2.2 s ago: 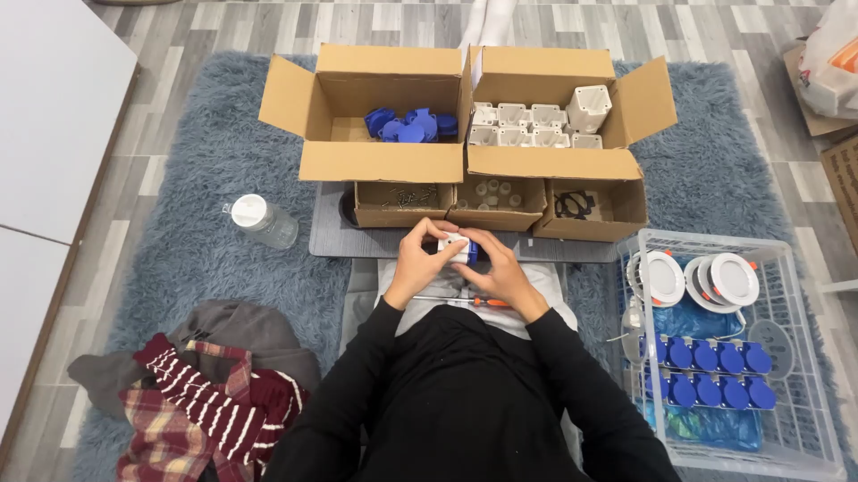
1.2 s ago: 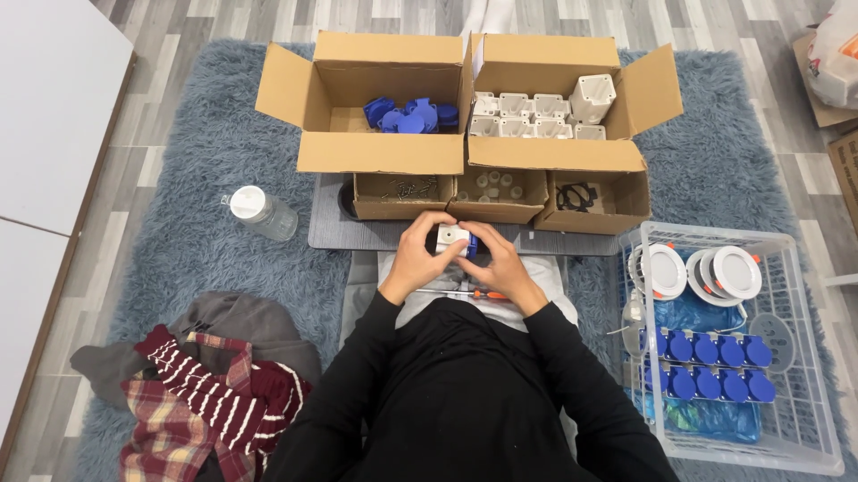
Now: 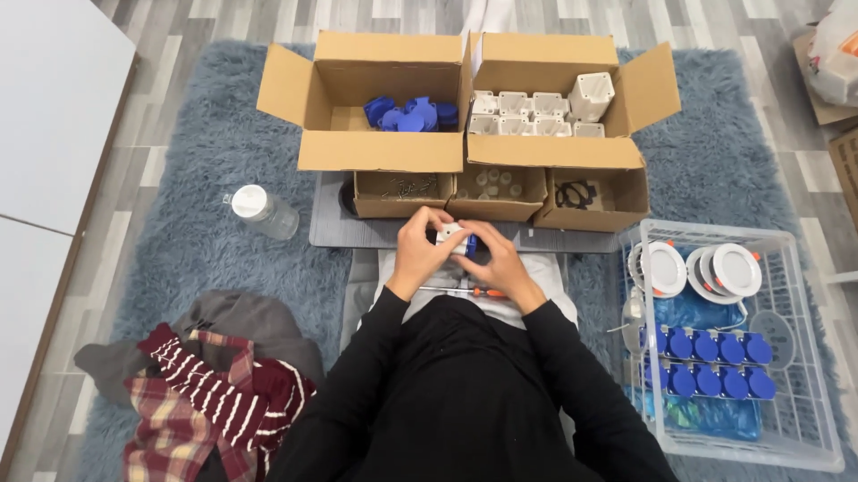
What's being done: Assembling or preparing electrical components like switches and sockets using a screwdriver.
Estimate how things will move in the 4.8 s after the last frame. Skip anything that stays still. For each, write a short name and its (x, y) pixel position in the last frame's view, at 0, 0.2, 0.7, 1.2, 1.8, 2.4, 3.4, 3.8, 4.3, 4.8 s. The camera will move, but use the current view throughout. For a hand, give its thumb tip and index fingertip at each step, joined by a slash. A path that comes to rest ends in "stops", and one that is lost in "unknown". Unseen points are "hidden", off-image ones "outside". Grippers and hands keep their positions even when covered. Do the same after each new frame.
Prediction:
orange-handled screwdriver: (469, 291) (469, 291) (469, 291) (469, 291) (469, 291) (477, 288) (551, 267) (548, 266) stops
left hand: (467, 232)/(441, 232) (454, 240)/(458, 220) (464, 238)/(439, 235) (473, 211)/(477, 208) (480, 258)/(475, 244) (475, 252)/(473, 230) stops
right hand: (454, 256)/(459, 224) (455, 257)/(460, 223) (455, 257)/(460, 224) (455, 257)/(462, 226) (461, 261)/(467, 228) (496, 301)/(491, 285) (600, 268)/(594, 262) (592, 264)/(584, 259) (591, 264)/(582, 261) (583, 263)/(564, 267)

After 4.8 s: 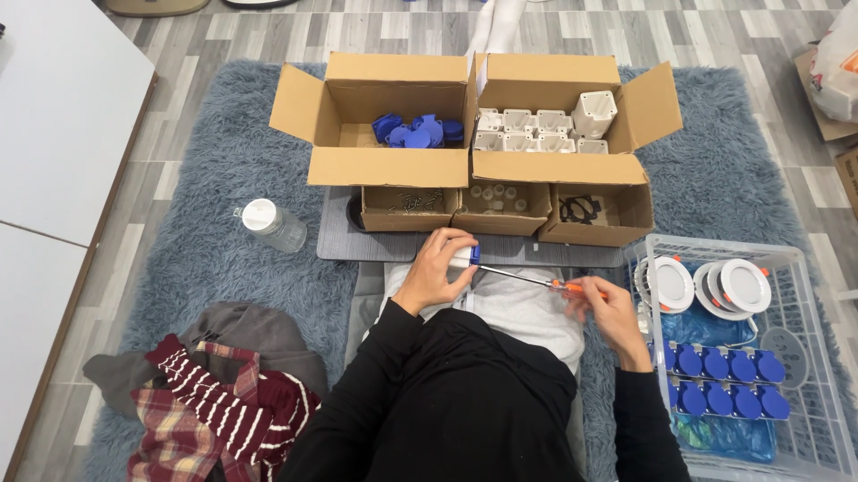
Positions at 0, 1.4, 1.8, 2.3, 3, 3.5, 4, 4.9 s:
right hand: (587, 277)/(568, 281) (577, 283)/(579, 270) (581, 275)/(567, 275) (583, 278)/(569, 274) (586, 275)/(569, 277) (584, 273)/(568, 277) (570, 292)/(574, 275) (589, 271)/(572, 271)

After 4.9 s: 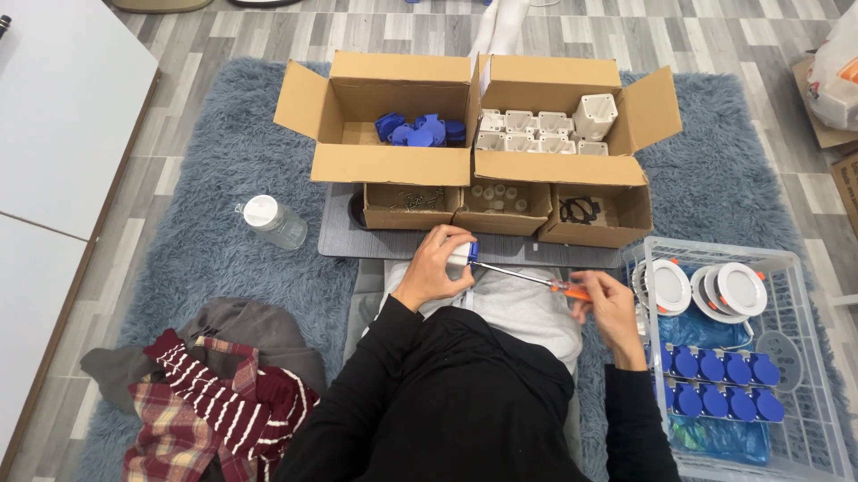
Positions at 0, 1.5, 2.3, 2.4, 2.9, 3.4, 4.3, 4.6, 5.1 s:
orange-handled screwdriver: (544, 281) (544, 279) (549, 277) (550, 278) (555, 277) (559, 272) (557, 263) (558, 263) (554, 272)
left hand: (468, 270)/(474, 241) (469, 267)/(473, 239) (470, 265)/(474, 239) (471, 265)/(474, 238) (485, 265)/(491, 247) (456, 223)/(454, 225) (471, 266)/(475, 234) (471, 269)/(479, 242) (483, 270)/(474, 260)
right hand: (589, 272)/(573, 272) (585, 272)/(575, 269) (586, 279)/(585, 264) (587, 279)/(585, 267) (598, 278)/(592, 274) (604, 277)/(597, 273) (602, 274)/(597, 264) (606, 271)/(601, 261) (601, 273)/(594, 266)

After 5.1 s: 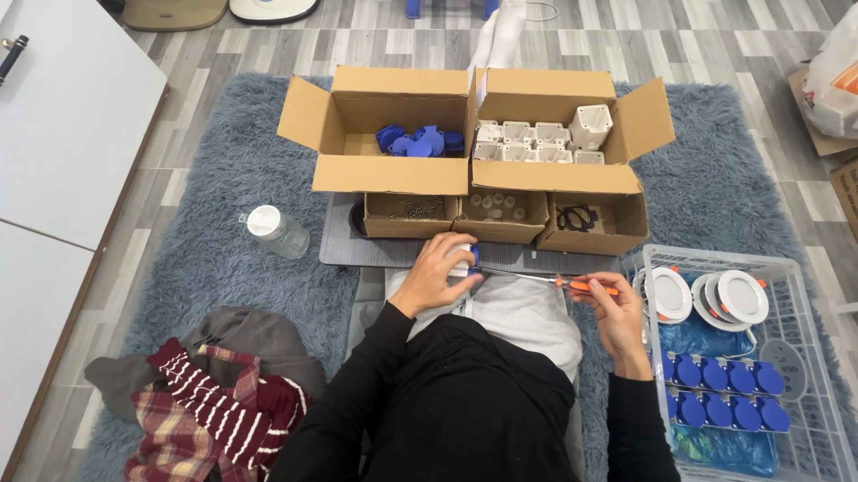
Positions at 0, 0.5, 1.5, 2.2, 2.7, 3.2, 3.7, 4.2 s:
left hand: (480, 278)/(472, 268) (474, 268)/(469, 265) stops
right hand: (597, 281)/(591, 274) (592, 280)/(586, 274) (587, 278)/(569, 278) (578, 280)/(570, 277) (585, 281)/(567, 282) (569, 296)/(575, 283) (575, 292)/(580, 285) (577, 291)/(579, 280)

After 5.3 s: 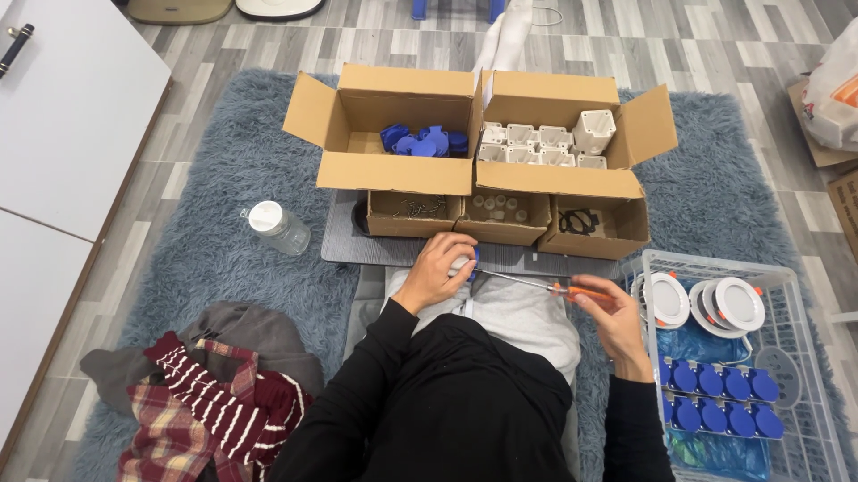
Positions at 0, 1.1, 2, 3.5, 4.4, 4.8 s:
left hand: (474, 262)/(472, 259) (475, 269)/(472, 259) (474, 271)/(474, 258) (477, 275)/(474, 236) (478, 273)/(477, 262) (476, 273)/(478, 262)
right hand: (574, 295)/(580, 274) (579, 288)/(576, 276) (586, 291)/(579, 285) (604, 287)/(597, 272) stops

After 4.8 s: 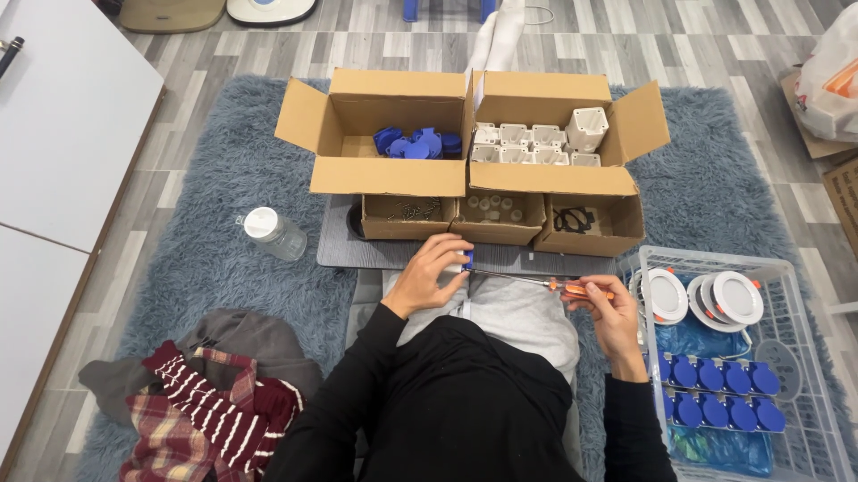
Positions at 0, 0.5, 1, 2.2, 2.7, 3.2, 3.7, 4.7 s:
right hand: (593, 284)/(584, 276) (593, 284)/(583, 276) (590, 284)/(582, 277) (577, 280)/(568, 274) (579, 274)/(565, 272) (565, 279)/(561, 269) (564, 292)/(569, 276) (570, 290)/(567, 283)

